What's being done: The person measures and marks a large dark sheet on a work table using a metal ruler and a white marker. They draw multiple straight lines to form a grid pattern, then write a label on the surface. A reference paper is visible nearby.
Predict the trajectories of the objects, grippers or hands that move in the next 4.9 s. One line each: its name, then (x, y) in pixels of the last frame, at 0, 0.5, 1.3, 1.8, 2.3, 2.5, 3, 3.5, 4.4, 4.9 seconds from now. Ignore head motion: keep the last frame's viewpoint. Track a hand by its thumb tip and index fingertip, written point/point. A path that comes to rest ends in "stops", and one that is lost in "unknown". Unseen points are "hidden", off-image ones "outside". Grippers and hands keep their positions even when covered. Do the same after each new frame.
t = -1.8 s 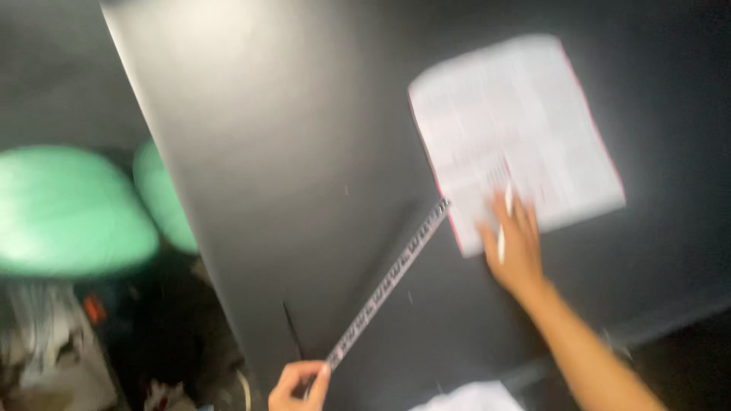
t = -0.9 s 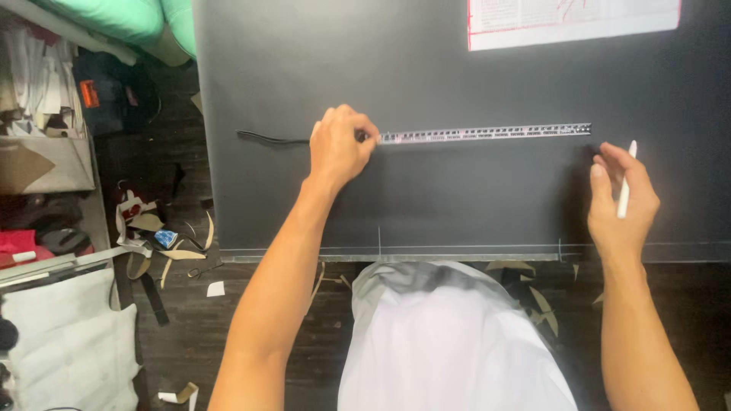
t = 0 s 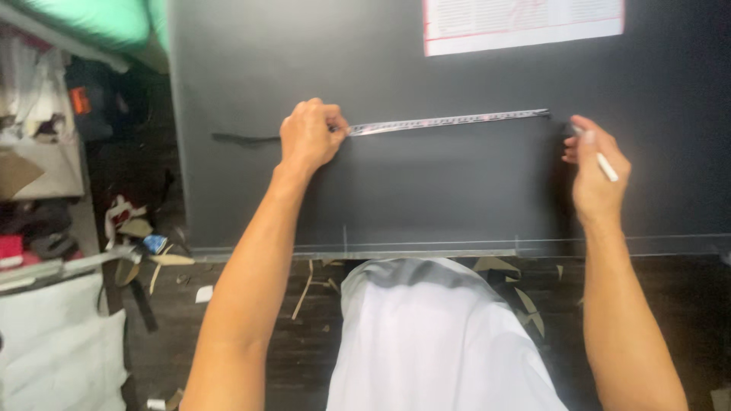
tape measure with black strap: (436, 122) (442, 127) (446, 123) (445, 108) (424, 97) (415, 65) outside outside outside outside
white marker pen: (598, 158) (589, 160) (596, 147) (630, 76) (565, 22) (628, 47) (650, 47) (638, 55) (619, 69) (618, 47)
newspaper pattern with red lines: (523, 23) (523, 23) (523, 23) (523, 23) outside outside outside (642, 2) outside outside
left hand: (344, 131)/(341, 130) (354, 128)/(353, 124) (359, 128)/(358, 125) (361, 126)/(358, 125) (350, 124)/(346, 123) (336, 94)/(332, 94) outside outside outside outside
right hand: (584, 132)/(574, 120) (572, 151)/(567, 143) (580, 141)/(573, 135) (600, 68)/(590, 58) (548, 14)/outside (615, 30)/(630, 12) (633, 28)/(647, 22) (616, 58)/(627, 52) (602, 58)/(613, 51) (600, 40)/(613, 28)

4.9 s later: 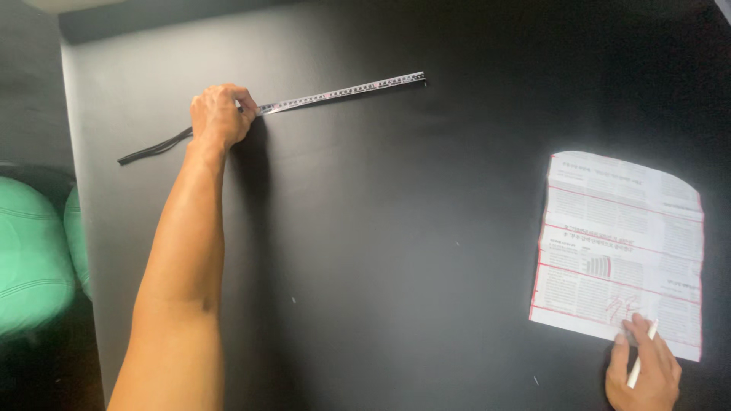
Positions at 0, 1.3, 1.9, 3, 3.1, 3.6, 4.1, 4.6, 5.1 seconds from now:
tape measure with black strap: (331, 96) (361, 328) (550, 368) (600, 409) (597, 407) (598, 403) (597, 404) (626, 381) (526, 404)
white marker pen: (642, 354) outside outside outside outside outside outside outside outside
newspaper pattern with red lines: (619, 251) (525, 321) (501, 366) (527, 381) (525, 377) (524, 371) (522, 371) (520, 352) (537, 378)
left hand: (248, 108)/(252, 109) (299, 405)/(294, 405) (476, 381)/(469, 378) outside outside outside outside (603, 397)/(594, 379) outside
right hand: (621, 340)/(629, 330) outside/(584, 393) outside outside outside/(634, 410) outside/(634, 409) outside/(636, 410) outside outside

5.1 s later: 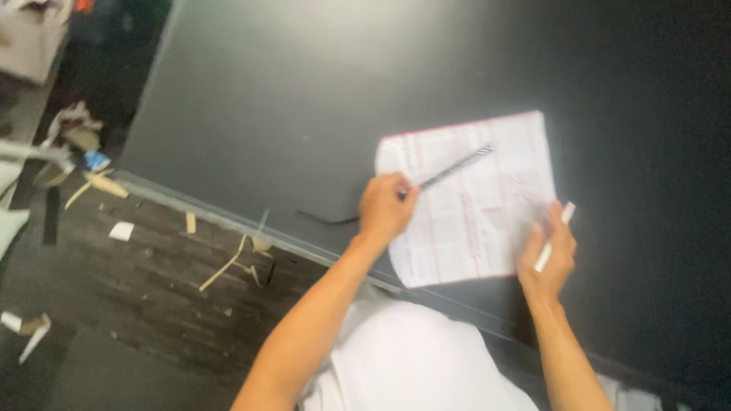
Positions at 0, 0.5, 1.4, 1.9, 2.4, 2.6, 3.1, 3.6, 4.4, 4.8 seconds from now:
tape measure with black strap: (445, 172) (123, 170) (115, 168) (117, 168) (120, 166) (118, 166) (116, 165) (119, 166) (190, 222) (287, 272)
white marker pen: (554, 237) (373, 172) (130, 129) (133, 126) (129, 124) (129, 125) (128, 125) (135, 124) (390, 248) (467, 238)
newspaper pattern with red lines: (468, 200) (506, 232) (506, 232) (506, 232) (506, 232) (506, 232) (506, 232) (506, 232) (492, 217) (531, 225)
left hand: (416, 190)/(407, 191) (118, 189)/(112, 197) (112, 186)/(107, 183) (114, 186)/(109, 180) (116, 186)/(112, 178) (115, 186)/(111, 178) (114, 188)/(109, 179) (116, 188)/(112, 179) (184, 247)/(176, 240) (275, 287)/(272, 289)
right hand: (536, 228)/(550, 206) (359, 165)/(355, 144) (110, 133)/(120, 130) (120, 135)/(120, 132) (117, 134)/(117, 133) (118, 134)/(117, 133) (120, 135)/(117, 132) (123, 135)/(123, 132) (379, 244)/(370, 222) (448, 232)/(446, 210)

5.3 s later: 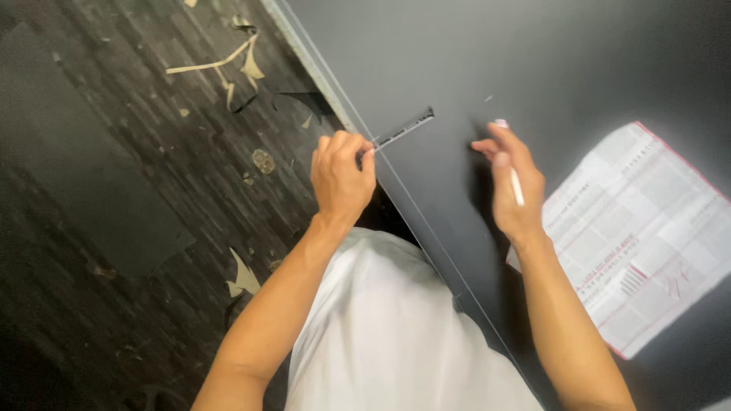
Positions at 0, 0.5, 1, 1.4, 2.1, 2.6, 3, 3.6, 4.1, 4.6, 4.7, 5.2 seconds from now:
tape measure with black strap: (395, 136) (394, 138) (390, 142) (389, 141) (387, 141) (388, 140) (388, 136) (470, 169) (660, 219) (650, 211) (650, 211) (488, 82)
white marker pen: (512, 166) (474, 141) (471, 138) (469, 138) (463, 136) (465, 138) (462, 132) (537, 167) outside outside outside outside
left hand: (372, 153)/(368, 154) (370, 154)/(366, 153) (365, 155)/(367, 152) (366, 155)/(365, 152) (364, 154)/(364, 151) (365, 154)/(364, 149) (364, 152)/(365, 149) (441, 177)/(442, 171) (589, 172)/(587, 164) (585, 164)/(583, 161) (586, 169)/(585, 166) (422, 125)/(411, 125)
right hand: (500, 155)/(494, 131) (455, 126)/(444, 118) (452, 130)/(448, 118) (447, 136)/(445, 121) (443, 135)/(437, 123) (443, 133)/(437, 124) (444, 131)/(438, 122) (514, 162)/(513, 148) outside (715, 258)/(730, 256) (717, 259)/outside outside

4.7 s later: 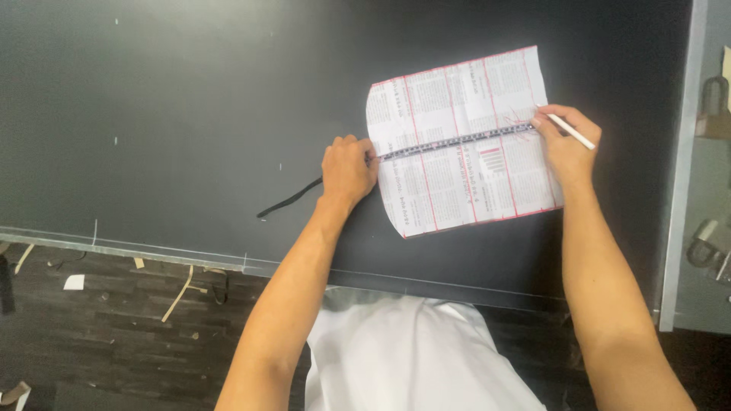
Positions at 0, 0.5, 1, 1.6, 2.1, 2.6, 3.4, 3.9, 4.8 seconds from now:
tape measure with black strap: (450, 142) (249, 182) (181, 196) (216, 200) (221, 208) (221, 210) stops
white marker pen: (567, 128) (563, 135) (362, 157) (329, 176) (321, 172) (305, 163) (257, 122) stops
left hand: (375, 160)/(370, 161) (234, 248)/(230, 254) (169, 272)/(163, 282) (203, 270)/(197, 280) (209, 280)/(199, 291) (210, 284)/(200, 295) (211, 286)/(203, 299) stops
right hand: (538, 122)/(545, 110) (543, 124)/(541, 110) (343, 154)/(336, 148) (308, 176)/(301, 169) (300, 176)/(293, 167) (282, 164)/(277, 154) (239, 132)/(239, 128) (245, 132)/(244, 129) (247, 138)/(246, 135)

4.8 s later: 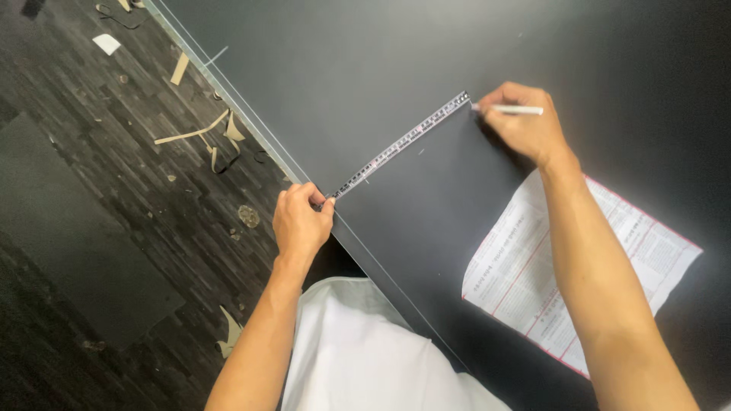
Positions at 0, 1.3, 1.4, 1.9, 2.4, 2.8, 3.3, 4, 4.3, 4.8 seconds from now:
tape measure with black strap: (392, 151) (394, 151) (396, 150) (397, 152) (398, 155) (394, 147) outside outside outside outside
white marker pen: (508, 108) (477, 129) (474, 128) (439, 157) (443, 160) (435, 151) (476, 142) (431, 51) (411, 19) outside
left hand: (334, 201)/(320, 206) (334, 200)/(322, 207) (334, 201)/(321, 207) (336, 202)/(324, 208) (337, 203)/(325, 208) (337, 199)/(324, 204) (181, 47)/(168, 54) (173, 7)/(159, 14) (172, 28)/(158, 34) (174, 39)/(160, 45)
right hand: (484, 112)/(480, 108) (454, 132)/(449, 128) (453, 131)/(448, 127) (419, 160)/(412, 151) (420, 163)/(413, 155) (418, 156)/(412, 148) (445, 143)/(440, 139) (402, 58)/(398, 51) (385, 25)/(382, 19) outside

